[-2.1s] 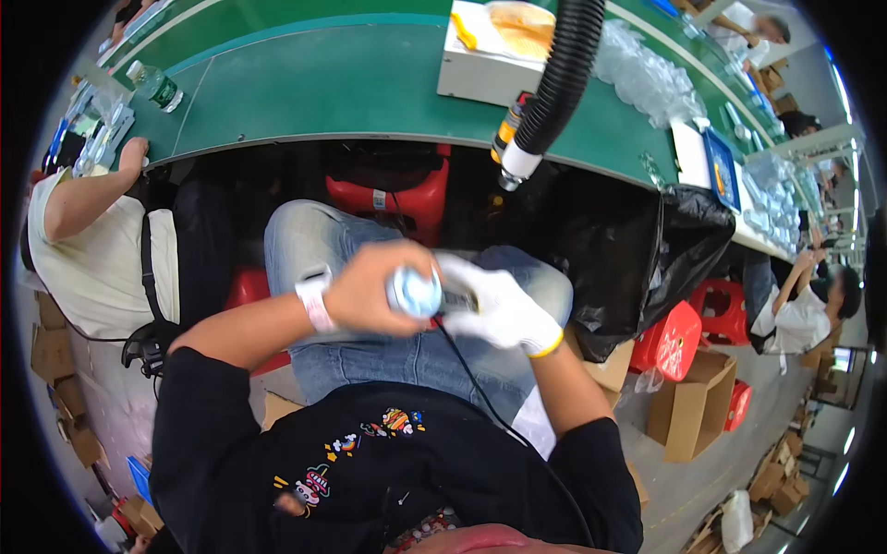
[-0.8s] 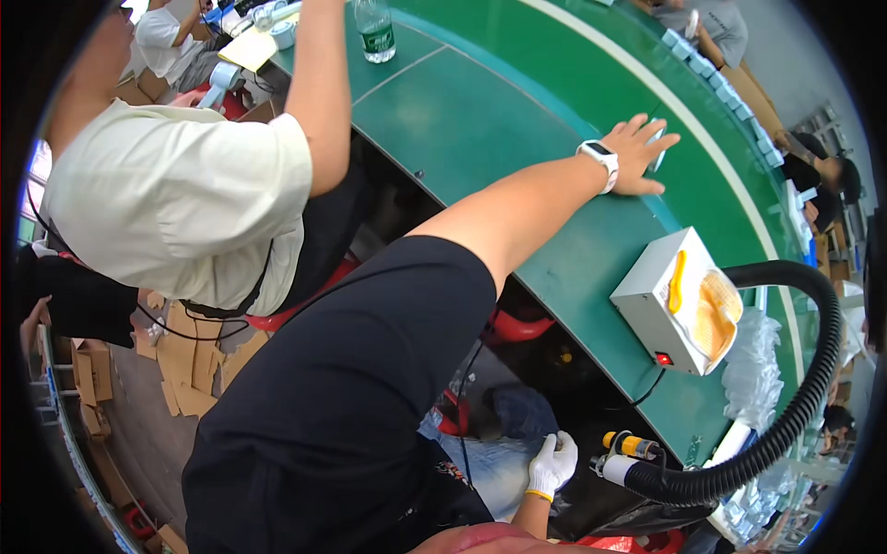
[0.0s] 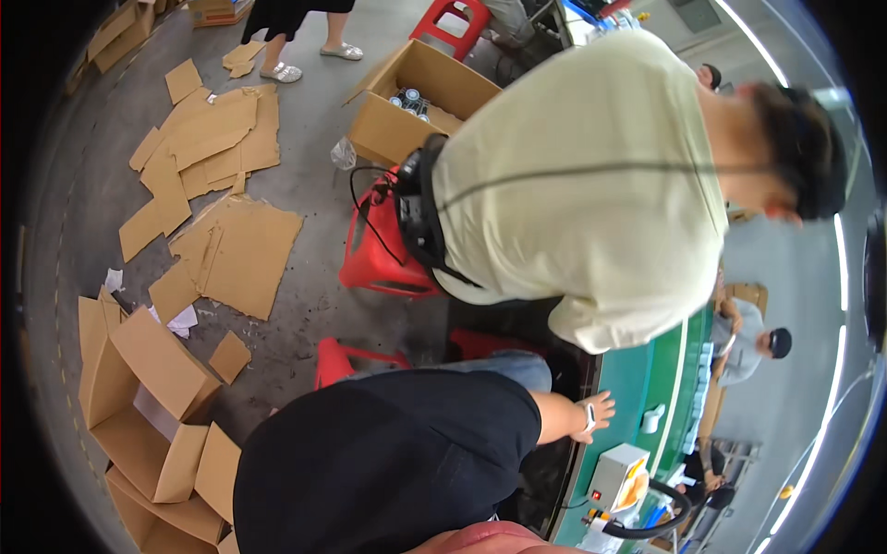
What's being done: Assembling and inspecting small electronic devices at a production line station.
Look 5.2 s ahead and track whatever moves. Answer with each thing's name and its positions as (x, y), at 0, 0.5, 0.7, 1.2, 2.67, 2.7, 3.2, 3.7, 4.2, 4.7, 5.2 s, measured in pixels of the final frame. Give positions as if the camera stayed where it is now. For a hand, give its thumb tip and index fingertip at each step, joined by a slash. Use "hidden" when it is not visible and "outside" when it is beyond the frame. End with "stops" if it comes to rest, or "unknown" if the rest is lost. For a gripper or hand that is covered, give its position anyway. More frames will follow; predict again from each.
left hand: (590, 441)/(606, 422) (586, 426)/(597, 420) (590, 428)/(600, 422) (582, 420)/(592, 409) (607, 400)/(622, 379) stops
right hand: (474, 504)/(475, 506) (516, 483)/(521, 484) (516, 484)/(520, 485) (489, 507)/(488, 505) (475, 491)/(470, 492) (475, 491)/(470, 491) (475, 488)/(470, 490) (475, 489)/(470, 490) (474, 489)/(470, 490) (478, 490)/(472, 489) (543, 553)/outside

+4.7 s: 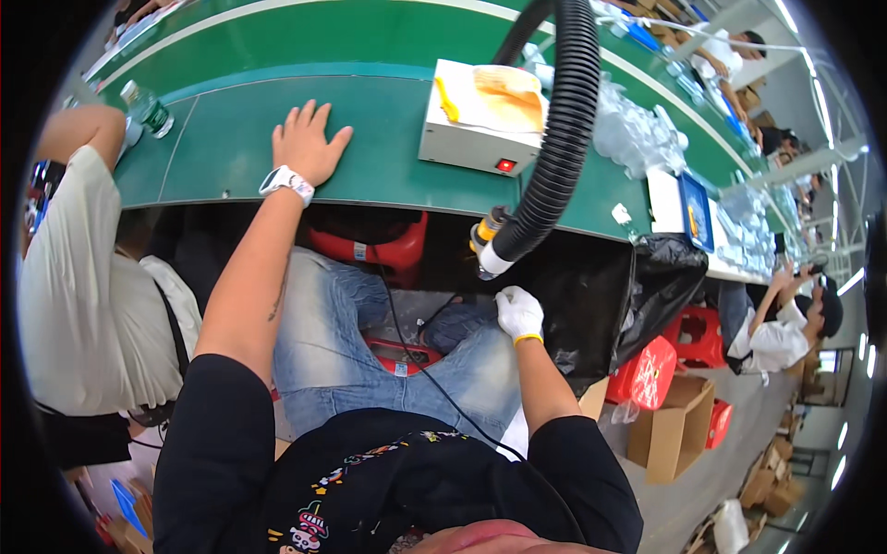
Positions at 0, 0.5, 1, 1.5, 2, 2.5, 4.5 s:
clear plastic cover: hidden hidden hidden (607, 219) (581, 203) (450, 307) (374, 331)
small clear plastic bag: hidden hidden hidden (597, 217) (576, 201) (435, 308) hidden
black trash bag: (644, 298) (644, 298) (644, 298) (644, 298) (644, 298) (644, 298) (627, 322)
left hand: (344, 132)/(322, 104) (329, 133)/(312, 107) (314, 139)/(306, 114) (327, 129)/(313, 103) (332, 129)/(315, 104) (414, 301)/(415, 282) (377, 306)/(378, 298)
right hand: (502, 293)/(504, 295) (622, 246)/(627, 239) (653, 171)/(658, 170) (617, 220)/(631, 216) (565, 203)/(598, 195) (440, 310)/(459, 282) (590, 387)/(587, 388)

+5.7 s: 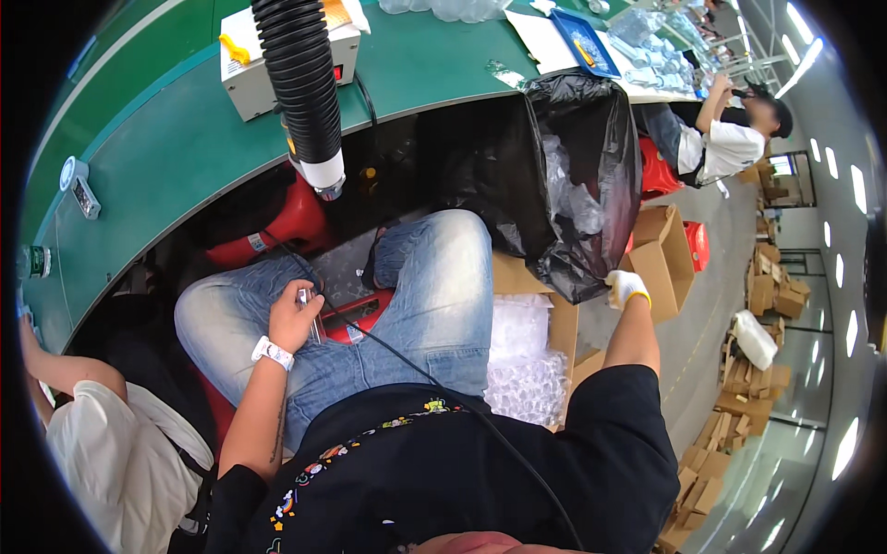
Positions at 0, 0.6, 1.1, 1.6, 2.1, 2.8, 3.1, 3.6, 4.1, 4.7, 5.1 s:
clear plastic cover: (309, 313) (324, 290) (316, 285) (303, 285) (342, 271) (374, 208) hidden hidden hidden hidden hidden
left hand: (316, 300)/(309, 288) (332, 292)/(317, 278) (327, 288)/(311, 272) (302, 263)/(303, 252) (351, 273)/(332, 262) outside unknown
right hand: (606, 277)/(609, 281) (639, 209)/(653, 208) (437, 196)/(452, 170) (370, 283)/(375, 274) (338, 298)/(323, 283) (376, 229)/(368, 212) (386, 225)/(373, 209) (376, 237)/(368, 219) (373, 238)/(368, 220) (375, 233)/(372, 215) (373, 243)/(379, 244)

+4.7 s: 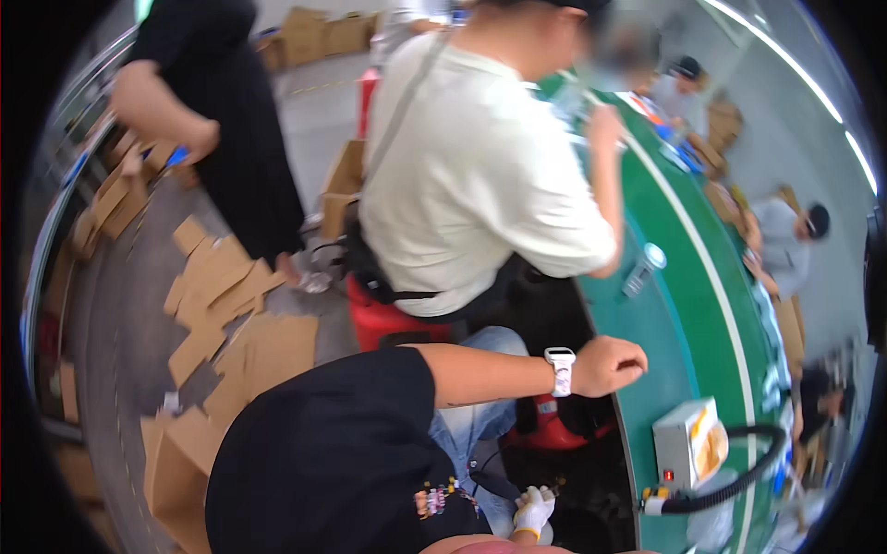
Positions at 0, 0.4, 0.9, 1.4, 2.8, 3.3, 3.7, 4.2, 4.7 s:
clear plastic cover: hidden hidden (561, 493) hidden (534, 478) (522, 482) (504, 501) (552, 519) (545, 517)
left hand: (636, 373)/(638, 370) (610, 383)/(628, 367) (678, 386)/(686, 388) (494, 231)/(550, 173) (623, 377)/(637, 359) (625, 376)/(639, 359) (621, 369)/(633, 352) (627, 380)/(639, 362) (632, 357)/(643, 340)
right hand: (531, 488)/(544, 485) (527, 489)/(525, 493) (537, 486)/(548, 485) (537, 484)/(547, 487) (519, 480)/(524, 479) (506, 488)/(509, 489) (494, 508)/(504, 508) (537, 512)/(546, 513) (534, 513)/(543, 515)

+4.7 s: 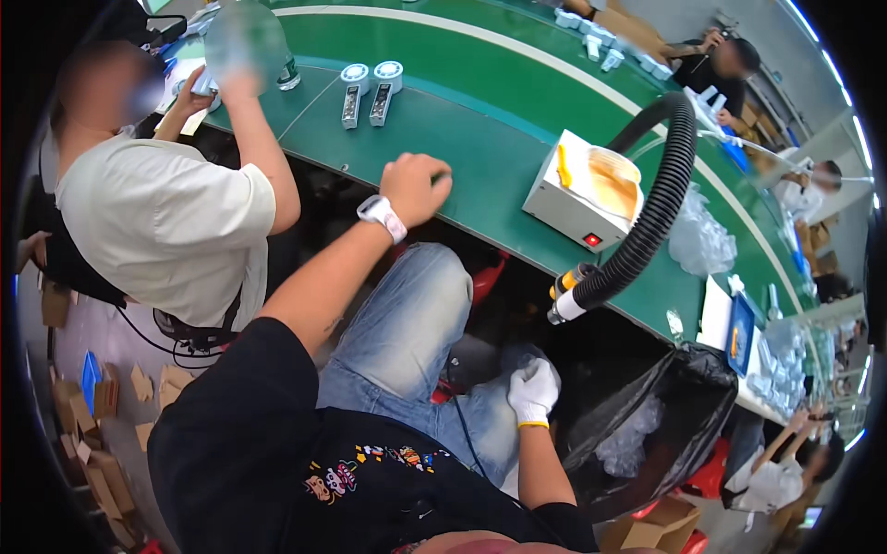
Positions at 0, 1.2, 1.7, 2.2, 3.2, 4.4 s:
light blue handheld fan: (384, 91) (505, 315) (452, 259) (470, 288) (464, 324) (488, 329)
clear plastic cover: (532, 366) (563, 372) (512, 321) (518, 346) (492, 369) (500, 334)
left hand: (440, 174)/(437, 151) (487, 298)/(506, 298) (443, 255)/(455, 232) (450, 276)/(472, 277) (450, 347)/(469, 286) (461, 295)/(475, 272)
right hand: (518, 372)/(529, 365) (542, 369)/(538, 352) (533, 309)/(526, 289) (482, 364)/(524, 351) (434, 374)/(449, 330) (466, 363)/(500, 328)

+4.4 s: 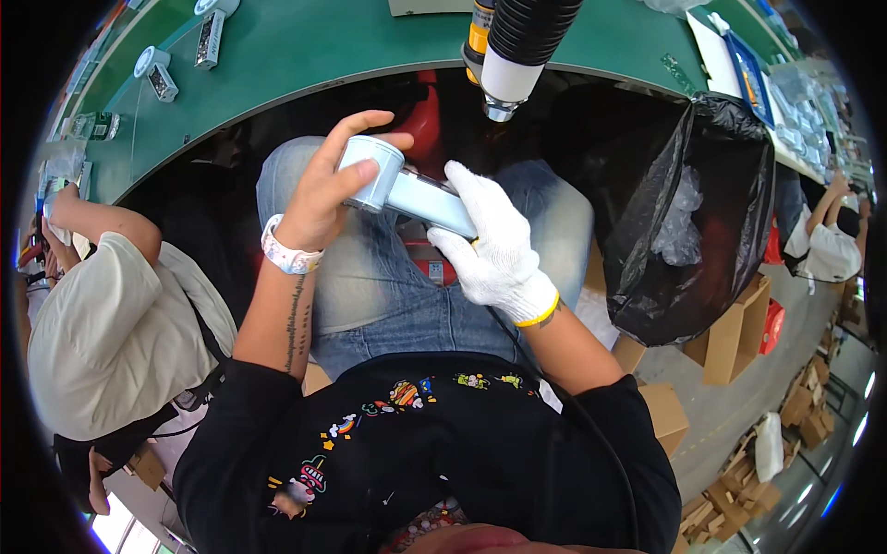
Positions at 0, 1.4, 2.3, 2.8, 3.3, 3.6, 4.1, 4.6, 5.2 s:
light blue handheld fan: (406, 190) outside outside outside hidden hidden hidden hidden hidden
clear plastic cover: (432, 186) outside outside hidden hidden hidden hidden hidden hidden
clear plastic cover: hidden hidden hidden (454, 170) (455, 188) (468, 191) (458, 208) (426, 133) (427, 127)
small clear plastic bag: hidden hidden hidden (455, 173) (459, 192) (472, 200) (466, 237) (694, 234) hidden
left hand: (368, 159)/(384, 116) outside (430, 106)/(430, 93) (425, 146)/(464, 150) (465, 182)/(457, 151) (478, 198)/(470, 163) (452, 205)/(437, 207) (382, 119)/(399, 114) (365, 108)/(402, 123)
right hand: (440, 232)/(456, 166) (548, 204)/(551, 187) outside (436, 187)/(455, 134) (452, 216)/(467, 162) (454, 221)/(462, 184) (483, 246)/(480, 218) (716, 208)/(732, 202) (485, 204)/(505, 163)

